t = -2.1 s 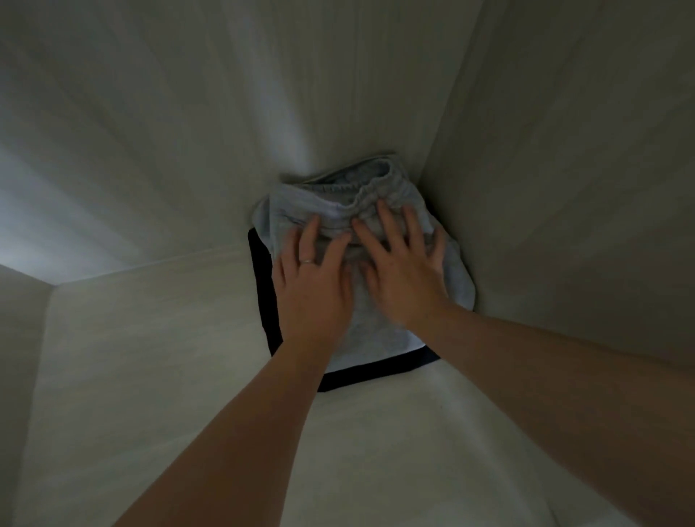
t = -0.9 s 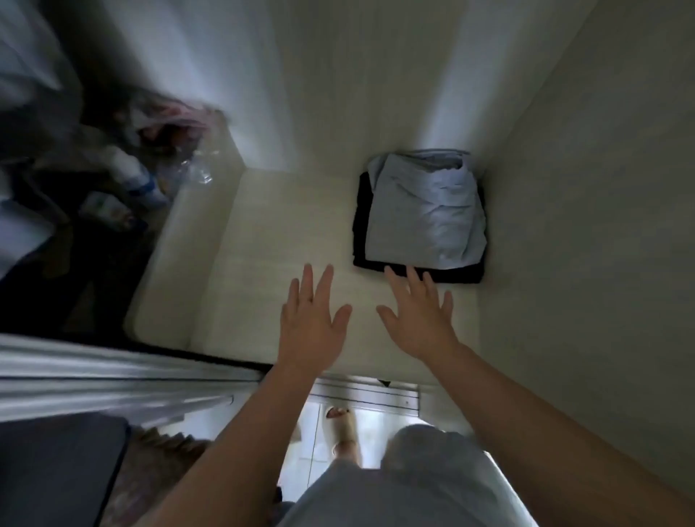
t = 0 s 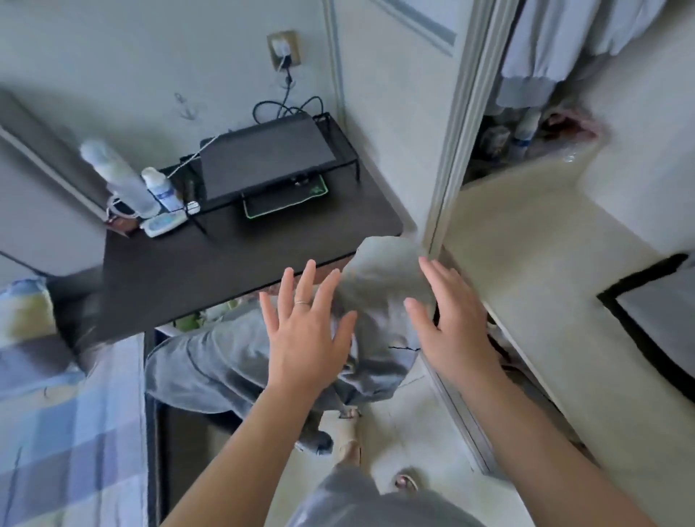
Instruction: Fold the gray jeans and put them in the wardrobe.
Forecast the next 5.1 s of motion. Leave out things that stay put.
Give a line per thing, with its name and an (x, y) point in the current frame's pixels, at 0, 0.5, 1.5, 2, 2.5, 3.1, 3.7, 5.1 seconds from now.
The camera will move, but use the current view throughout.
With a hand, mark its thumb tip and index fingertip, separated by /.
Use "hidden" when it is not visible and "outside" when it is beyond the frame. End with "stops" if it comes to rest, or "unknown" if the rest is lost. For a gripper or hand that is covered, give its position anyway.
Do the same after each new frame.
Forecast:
gray jeans: (353, 315) (321, 343) (296, 345) (220, 417) outside hidden outside outside
left hand: (350, 313)/(334, 275) (215, 315)/(208, 330) (178, 302)/(181, 300) outside unknown
right hand: (409, 300)/(421, 262) (287, 284)/(308, 269) (198, 258)/(214, 283) outside unknown

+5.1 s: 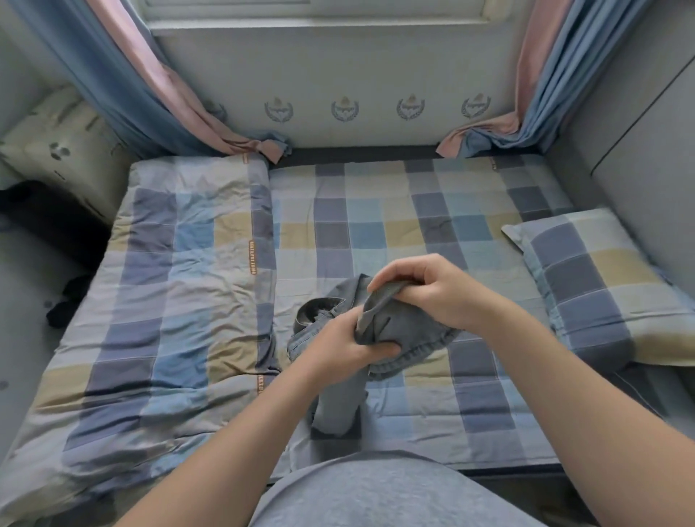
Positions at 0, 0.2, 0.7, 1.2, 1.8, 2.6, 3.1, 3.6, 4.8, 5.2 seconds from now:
gray jeans: (364, 331) (373, 325) (353, 327) (363, 293) (390, 318) (399, 324) (368, 329) (372, 315) (384, 358) (356, 383)
left hand: (398, 348)/(394, 319) (392, 357)/(383, 353) (343, 273)/(353, 279) (343, 240)/(330, 218) (365, 300)/(373, 301) (401, 340)/(404, 325) (364, 275)/(373, 277) (367, 269)/(379, 274) (332, 327)/(345, 324) (367, 306)/(383, 311)
right hand: (397, 290)/(370, 293) (404, 248)/(387, 244) (388, 285)/(386, 279) (386, 291)/(379, 296) (414, 271)/(404, 261) (418, 259)/(410, 261) (377, 376)/(400, 321) (371, 336)/(376, 341) (452, 277)/(440, 276) (387, 344)/(398, 302)

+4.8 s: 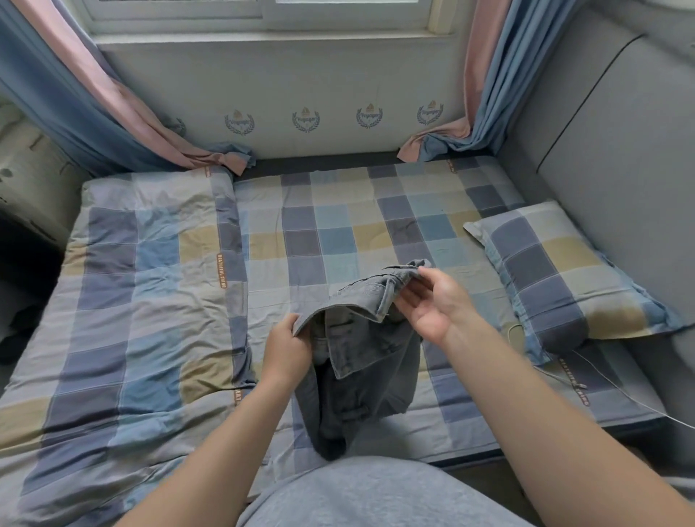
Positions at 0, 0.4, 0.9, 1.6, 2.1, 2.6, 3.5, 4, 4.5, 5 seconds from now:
gray jeans: (356, 353) (330, 378) (346, 373) (341, 383) (335, 381) (334, 382) (325, 308) (302, 50) outside outside
left hand: (305, 328)/(317, 324) (336, 304)/(351, 307) (292, 336)/(305, 320) (237, 379)/(244, 365) (207, 394)/(210, 387) (225, 411)/(237, 377) (206, 211)/(212, 224) outside unknown
right hand: (414, 269)/(402, 269) (357, 337)/(366, 297) (387, 294)/(374, 293) (459, 352)/(447, 342) (485, 357)/(480, 348) (464, 365)/(457, 363) (460, 206)/(468, 215) outside unknown

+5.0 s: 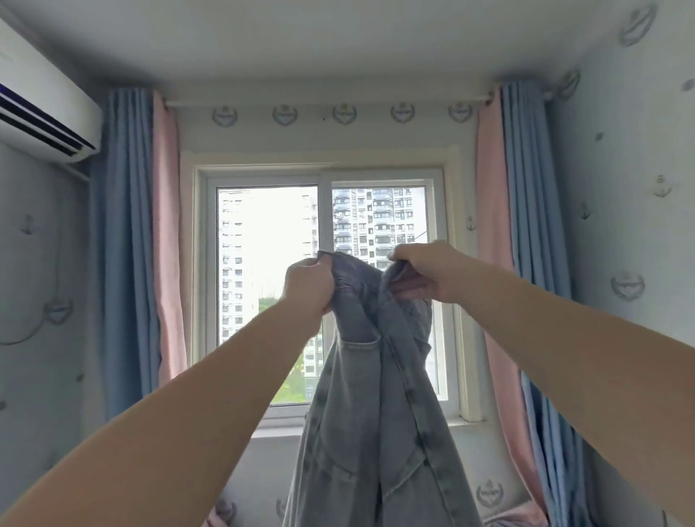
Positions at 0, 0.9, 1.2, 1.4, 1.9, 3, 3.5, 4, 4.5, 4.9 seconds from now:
gray jeans: (378, 413) (331, 397) (296, 407) (257, 433) outside outside outside outside stops
left hand: (325, 263)/(335, 273) (266, 286)/(272, 261) (213, 293)/(225, 277) (162, 284)/(172, 281) outside outside outside outside outside unknown
right hand: (387, 265)/(390, 270) (364, 281)/(402, 269) (322, 308)/(326, 305) (303, 280)/(310, 287) (124, 131)/(179, 217) outside outside outside outside unknown

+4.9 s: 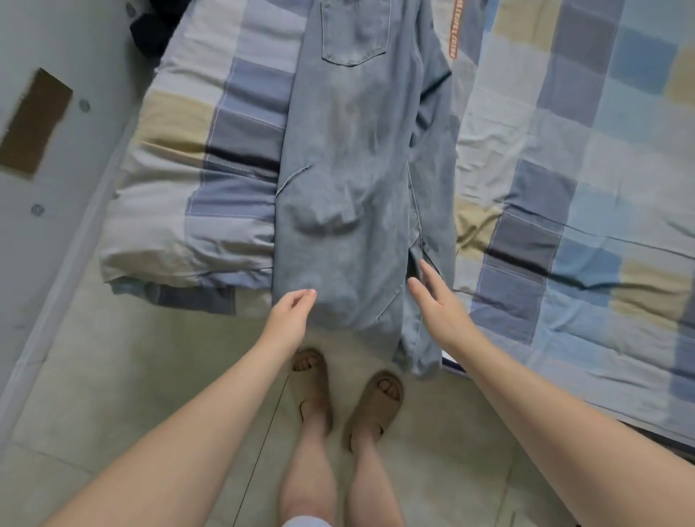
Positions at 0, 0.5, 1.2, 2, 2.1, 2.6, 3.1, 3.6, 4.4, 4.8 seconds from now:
gray jeans: (364, 185) (360, 213) (365, 219) (390, 238) (384, 238) (387, 262) (391, 264) (375, 273) (380, 378) (378, 456)
left hand: (310, 292)/(311, 294) (293, 306)/(282, 310) (295, 354)/(291, 350) (371, 372)/(366, 370) (375, 358)/(363, 353) (386, 372)/(374, 366) (351, 396)/(351, 407) (262, 457)/(308, 475) outside outside
right hand: (408, 279)/(418, 259) (376, 311)/(392, 305) (404, 345)/(404, 342) (459, 393)/(467, 385) (448, 384)/(460, 367) (424, 362)/(426, 358) (444, 418)/(442, 405) (491, 480)/(465, 483) outside outside

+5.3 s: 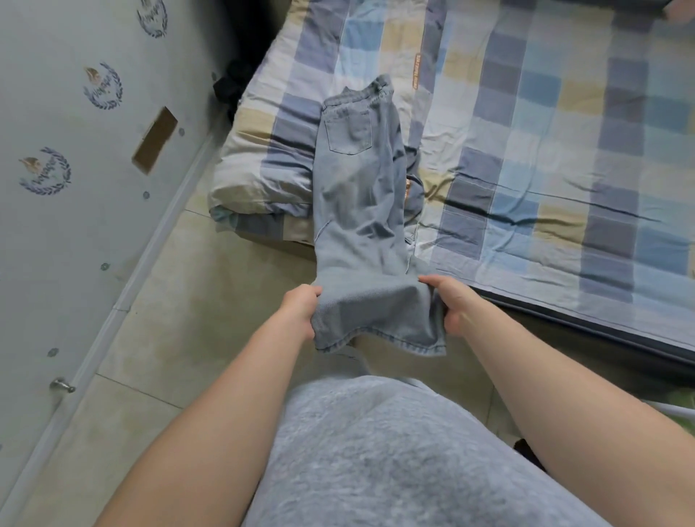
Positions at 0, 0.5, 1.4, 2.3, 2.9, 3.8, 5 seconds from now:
gray jeans: (367, 223) (355, 138) (359, 143) (359, 169) (362, 162) (353, 122) (360, 151)
left hand: (323, 298)/(330, 293) (309, 130)/(317, 144) (337, 98)/(343, 111) (339, 209)/(326, 217) (339, 202)/(331, 217) (309, 133)/(308, 136) (355, 149)/(341, 135)
right hand: (411, 278)/(409, 288) (386, 116)/(381, 124) (391, 99)/(382, 115) (379, 206)/(390, 216) (386, 209)/(389, 213) (391, 127)/(387, 133) (366, 155)/(381, 144)

